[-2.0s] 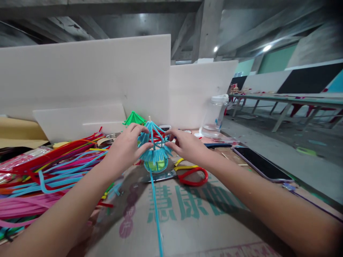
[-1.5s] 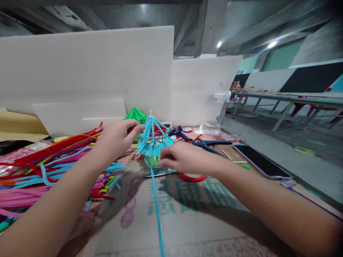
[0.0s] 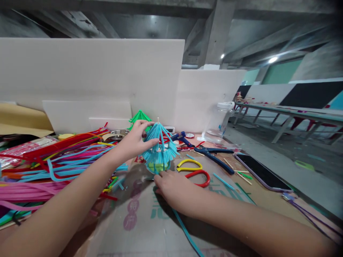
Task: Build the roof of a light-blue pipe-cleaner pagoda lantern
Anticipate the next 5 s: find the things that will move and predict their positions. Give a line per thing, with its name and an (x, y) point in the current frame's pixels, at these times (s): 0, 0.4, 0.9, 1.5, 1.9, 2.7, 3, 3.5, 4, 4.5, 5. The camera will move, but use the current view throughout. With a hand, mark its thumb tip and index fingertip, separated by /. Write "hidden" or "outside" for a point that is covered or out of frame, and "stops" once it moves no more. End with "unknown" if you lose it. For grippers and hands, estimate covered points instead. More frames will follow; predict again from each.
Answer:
long light-blue pipe cleaner: (181, 223) (178, 205) (175, 186) stops
dark-blue hot glue gun: (180, 136) (180, 136) (180, 136) (180, 136) (185, 131) (197, 135) (195, 137) (193, 140) stops
right hand: (159, 191)/(159, 187) (180, 186)/(172, 187) (181, 171)/(190, 174) (180, 145)/(181, 141) (182, 138)/(183, 138) (184, 143)/(185, 144) (182, 146)/(181, 140) (181, 148)/(184, 147) (181, 148)/(183, 146) (181, 146)/(185, 147) (180, 149)/(181, 145)

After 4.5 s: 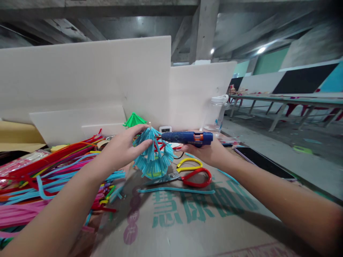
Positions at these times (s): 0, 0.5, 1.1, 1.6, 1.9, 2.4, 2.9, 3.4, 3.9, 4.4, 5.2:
dark-blue hot glue gun: (189, 138) (189, 139) (189, 139) (189, 139) (188, 140) (186, 143) (185, 145) (183, 148) (182, 152) stops
left hand: (152, 141)/(151, 130) (152, 140)/(152, 130) (152, 141)/(152, 130) (152, 141)/(152, 130) (151, 141)/(153, 131) (150, 140)/(151, 130) (150, 139)/(151, 130) (150, 139)/(151, 131) (150, 139)/(150, 130) (150, 138)/(150, 129) (151, 151)/(151, 130)
right hand: (177, 147)/(181, 147) (176, 149)/(177, 145) (176, 148)/(179, 146) (175, 149)/(177, 146) (176, 151)/(178, 148) (174, 156)/(178, 148) (176, 159)/(174, 150) (175, 161)/(169, 149) (173, 162)/(179, 156) stops

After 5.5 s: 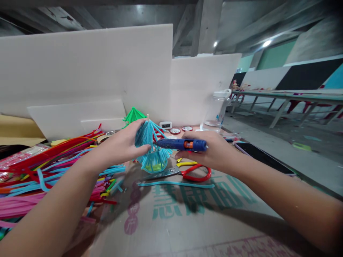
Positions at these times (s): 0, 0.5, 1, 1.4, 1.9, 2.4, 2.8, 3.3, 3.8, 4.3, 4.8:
dark-blue hot glue gun: (184, 145) (185, 141) (185, 139) (186, 133) (186, 131) (184, 133) (183, 135) (181, 144) stops
left hand: (151, 147)/(152, 123) (150, 139)/(149, 123) (142, 126)/(146, 122) (139, 131)/(142, 128) (136, 131)/(137, 127) (147, 132)/(144, 123) (145, 133)/(144, 121) (146, 134)/(147, 122) stops
right hand: (176, 157)/(177, 149) (177, 153)/(180, 147) (177, 151)/(174, 140) (177, 144)/(177, 139) (179, 140)/(182, 143) (176, 141)/(179, 141) (176, 144)/(176, 140) (174, 154)/(175, 145) (173, 155)/(174, 144) (173, 155)/(175, 143) (172, 157)/(175, 147)

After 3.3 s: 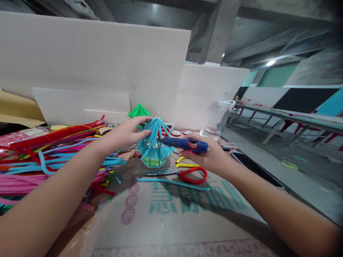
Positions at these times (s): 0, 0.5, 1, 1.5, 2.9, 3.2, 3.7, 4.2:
dark-blue hot glue gun: (187, 145) (187, 145) (188, 145) (187, 146) (189, 145) (199, 125) (189, 129) (181, 132)
right hand: (178, 153)/(179, 146) (177, 154)/(179, 144) (177, 154)/(180, 144) (176, 156)/(180, 148) (181, 153)/(181, 142) (191, 131)/(191, 136) unknown

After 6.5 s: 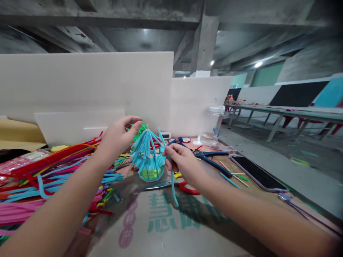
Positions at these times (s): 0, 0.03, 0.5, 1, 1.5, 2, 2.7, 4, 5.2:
long light-blue pipe cleaner: (171, 167) (171, 167) (165, 173) (173, 170) (176, 174) (175, 170) (160, 192) (159, 163) (171, 183)
left hand: (144, 123)/(143, 123) (146, 124)/(145, 123) (153, 130)/(153, 132) (147, 130)/(153, 126) (150, 131)/(150, 134) (150, 136)/(152, 138) (162, 148)/(161, 146) (145, 143)/(145, 143) (155, 136)/(156, 131)
right hand: (162, 148)/(164, 157) (162, 148)/(165, 158) (156, 159)/(160, 168) (162, 150)/(165, 162) (163, 149)/(164, 162) (161, 149)/(159, 152) (161, 148)/(162, 154) (151, 166)/(151, 175) (158, 157)/(163, 162)

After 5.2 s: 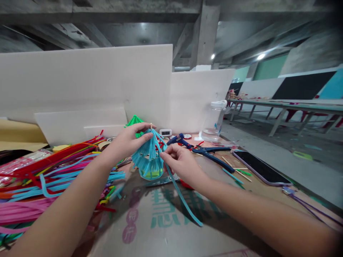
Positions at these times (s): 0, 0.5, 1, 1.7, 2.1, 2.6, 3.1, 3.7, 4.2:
left hand: (155, 133)/(156, 128) (155, 134)/(155, 129) (154, 133)/(154, 129) (156, 135)/(157, 129) (157, 136)/(158, 131) (157, 137)/(157, 132) (159, 141)/(158, 131) (161, 142)/(158, 132) (156, 139)/(153, 132)
right hand: (159, 154)/(164, 159) (159, 158)/(162, 161) (161, 155)/(164, 159) (159, 157)/(162, 160) (160, 155)/(163, 159) (159, 155)/(162, 159) (160, 155)/(164, 159) (159, 153)/(162, 158) (155, 158)/(156, 168)

